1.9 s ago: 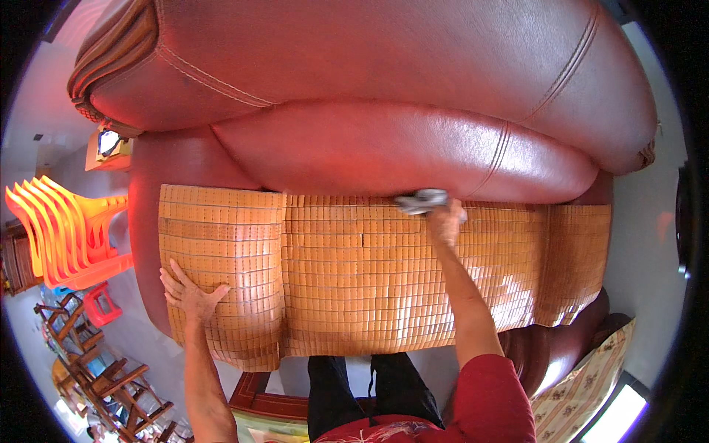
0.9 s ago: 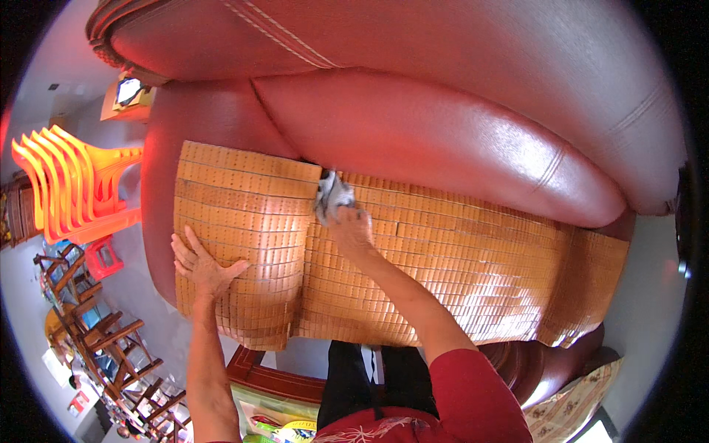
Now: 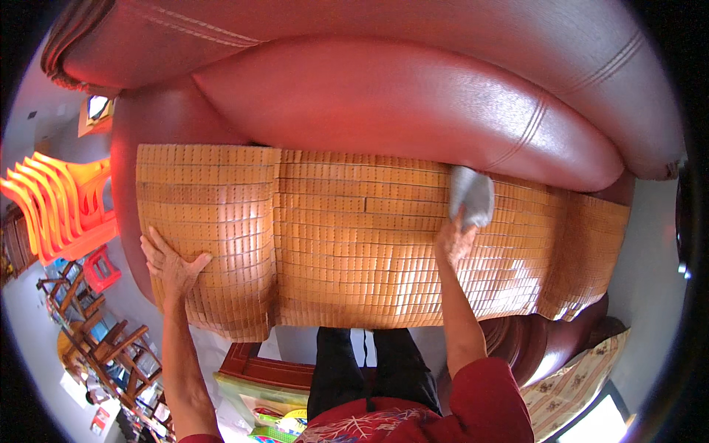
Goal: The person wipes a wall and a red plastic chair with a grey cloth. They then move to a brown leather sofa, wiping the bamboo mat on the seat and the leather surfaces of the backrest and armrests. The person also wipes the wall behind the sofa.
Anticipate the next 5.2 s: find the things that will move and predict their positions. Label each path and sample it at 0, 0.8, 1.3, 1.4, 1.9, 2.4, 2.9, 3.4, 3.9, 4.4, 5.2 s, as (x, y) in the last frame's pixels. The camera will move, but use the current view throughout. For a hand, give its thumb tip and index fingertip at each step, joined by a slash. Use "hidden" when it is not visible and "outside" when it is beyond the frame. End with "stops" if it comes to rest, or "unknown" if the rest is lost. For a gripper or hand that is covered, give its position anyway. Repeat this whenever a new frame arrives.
grey cloth: (471, 197) (310, 163) (306, 283) (329, 222) (484, 291) (367, 201) (439, 174) (543, 225) (548, 201) (537, 267) (425, 282)
left hand: (208, 255)/(151, 229) (221, 254)/(156, 228) (212, 252)/(152, 228) (210, 251)/(151, 227) (197, 248)/(145, 224) (201, 247)/(148, 223) (187, 246)/(143, 219) (432, 161)/(480, 122) (497, 147)/(547, 106) (486, 130)/(540, 92) (493, 131)/(547, 97)
right hand: (443, 229)/(458, 215) (315, 195)/(310, 176) (332, 295)/(324, 282) (350, 254)/(346, 232) (457, 292)/(474, 296) (362, 234)/(368, 215) (427, 191)/(442, 174) (526, 234)/(539, 232) (536, 205)/(547, 203) (528, 270)/(536, 274) (423, 298)/(428, 291)

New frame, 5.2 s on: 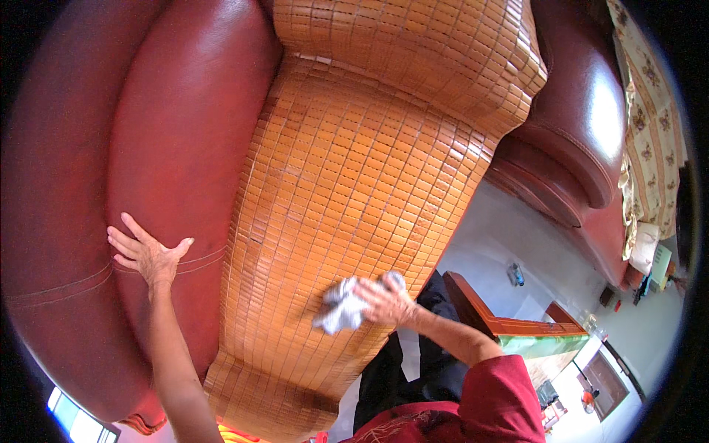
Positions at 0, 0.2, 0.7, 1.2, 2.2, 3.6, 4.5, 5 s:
grey cloth: (349, 303) (369, 185) (307, 93) (307, 342) (297, 104) outside (528, 57) (302, 51)
left hand: (181, 242)/(122, 214) (181, 244)/(121, 217) (187, 247)/(124, 222) (182, 241)/(120, 215) (185, 248)/(123, 224) (189, 250)/(130, 228) stops
right hand: (366, 312)/(363, 302) (382, 215)/(378, 190) (309, 127)/(309, 103) (325, 346)/(312, 342) (316, 134)/(306, 106) (325, 21)/outside (501, 80)/(519, 65) (348, 59)/(323, 50)

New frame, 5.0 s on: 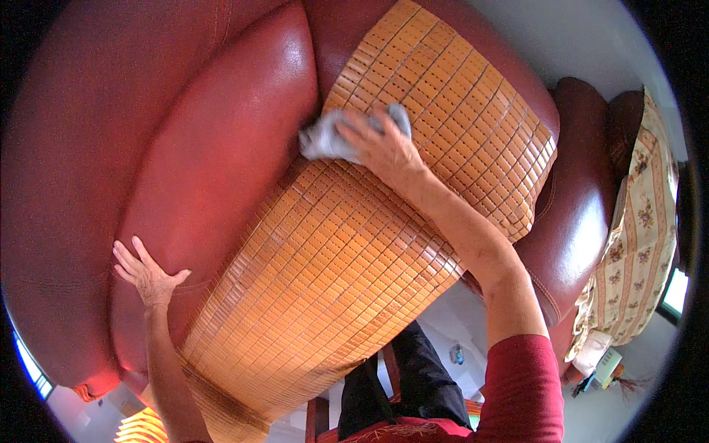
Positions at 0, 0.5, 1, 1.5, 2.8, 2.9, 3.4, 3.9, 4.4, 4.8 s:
grey cloth: (341, 135) (450, 239) (453, 70) (510, 217) (472, 30) (455, 22) outside (535, 87) outside outside
left hand: (182, 268)/(133, 235) (181, 268)/(133, 234) (174, 266)/(130, 234) (184, 265)/(135, 228) (434, 48)/(385, 18) (434, 49)/(383, 19) (434, 50)/(393, 18) unknown
right hand: (378, 160)/(360, 143) (476, 245)/(467, 240) (443, 117)/(456, 84) (465, 229)/(498, 222) (472, 66)/(477, 43) (457, 60)/(460, 34) (453, 10)/(458, 8) (526, 81)/(528, 90) outside outside

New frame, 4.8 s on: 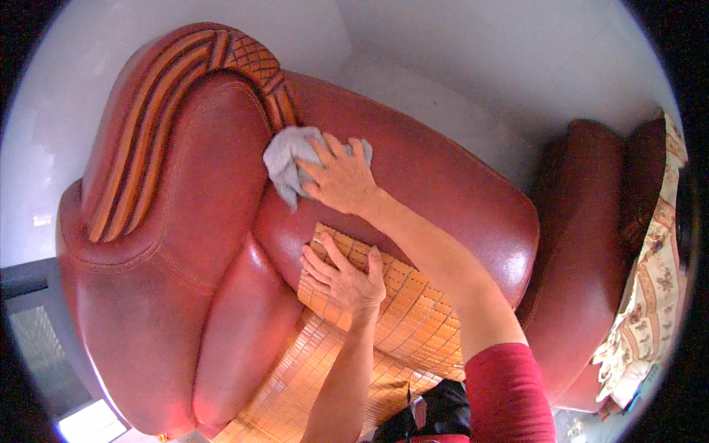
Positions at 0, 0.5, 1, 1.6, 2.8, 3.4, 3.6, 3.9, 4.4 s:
grey cloth: (299, 161) (428, 121) (528, 222) (499, 299) (540, 222) (361, 196) (301, 184) (285, 241) (183, 273)
left hand: (377, 248)/(322, 236) (364, 246)/(320, 234) (354, 242)/(308, 232) (350, 239)/(306, 227) (356, 245)/(314, 232) (380, 242)/(329, 228) (346, 283)/(296, 253) (126, 343)/(92, 343) (118, 329)/(90, 326)
right hand: (307, 185)/(300, 163) (422, 141)/(433, 131) (511, 246)/(516, 231) (487, 331)/(490, 314) (532, 230)/(523, 229) (380, 236)/(372, 215) (321, 220)/(312, 199) (286, 279)/(277, 253) (191, 297)/(184, 286)

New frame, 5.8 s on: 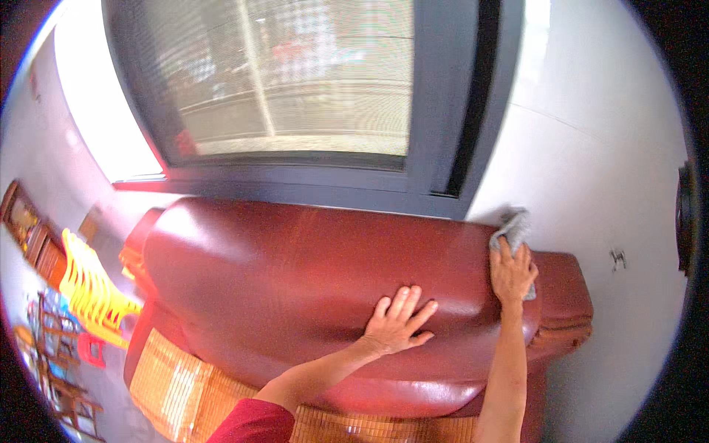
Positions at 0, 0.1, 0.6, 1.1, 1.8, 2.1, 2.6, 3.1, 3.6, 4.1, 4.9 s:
grey cloth: (513, 233) (515, 232) (515, 234) (471, 239) (533, 256) (576, 265) (601, 222) (574, 121) (621, 220) (553, 104) (557, 34)
left hand: (429, 336)/(433, 303) (435, 336)/(439, 302) (437, 334)/(441, 300) (441, 287)/(428, 259) (439, 283)/(436, 246) (436, 287)/(432, 249) (435, 288)/(425, 252) (441, 285)/(433, 251) (446, 288)/(437, 254) (449, 287)/(438, 254) (459, 289)/(444, 255)
right hand: (496, 253)/(504, 240) (501, 254)/(508, 240) (502, 250)/(507, 236) (476, 272)/(474, 253) (532, 276)/(534, 265) (570, 271)/(575, 269) (587, 204)/(594, 211) (568, 148)/(575, 138) (604, 209)/(610, 208) (532, 140)/(539, 122) (535, 68)/(541, 52)

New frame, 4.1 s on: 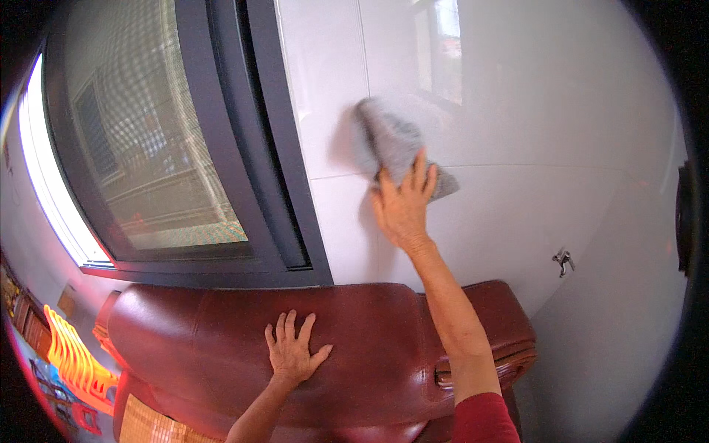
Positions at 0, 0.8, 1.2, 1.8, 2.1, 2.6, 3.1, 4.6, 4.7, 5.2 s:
grey cloth: (393, 144) (371, 66) (324, 271) (502, 259) (480, 272) (412, 258) (324, 314) (266, 389) (266, 393) (285, 367)
left hand: (329, 346)/(312, 318) (335, 348)/(315, 320) (337, 345)/(318, 318) (326, 347)/(312, 318) (326, 346)/(312, 318) (336, 345)/(315, 316) (322, 337)/(304, 320) (256, 397)/(259, 398) (247, 390)/(251, 388) (308, 388)/(299, 379)
right hand: (372, 193)/(379, 170) (350, 119)/(357, 96) (341, 288)/(341, 281) (478, 276)/(493, 267) (457, 274)/(468, 273) (378, 284)/(388, 273) (336, 343)/(329, 337) (289, 423)/(290, 408) (293, 411)/(291, 410) (322, 336)/(316, 337)

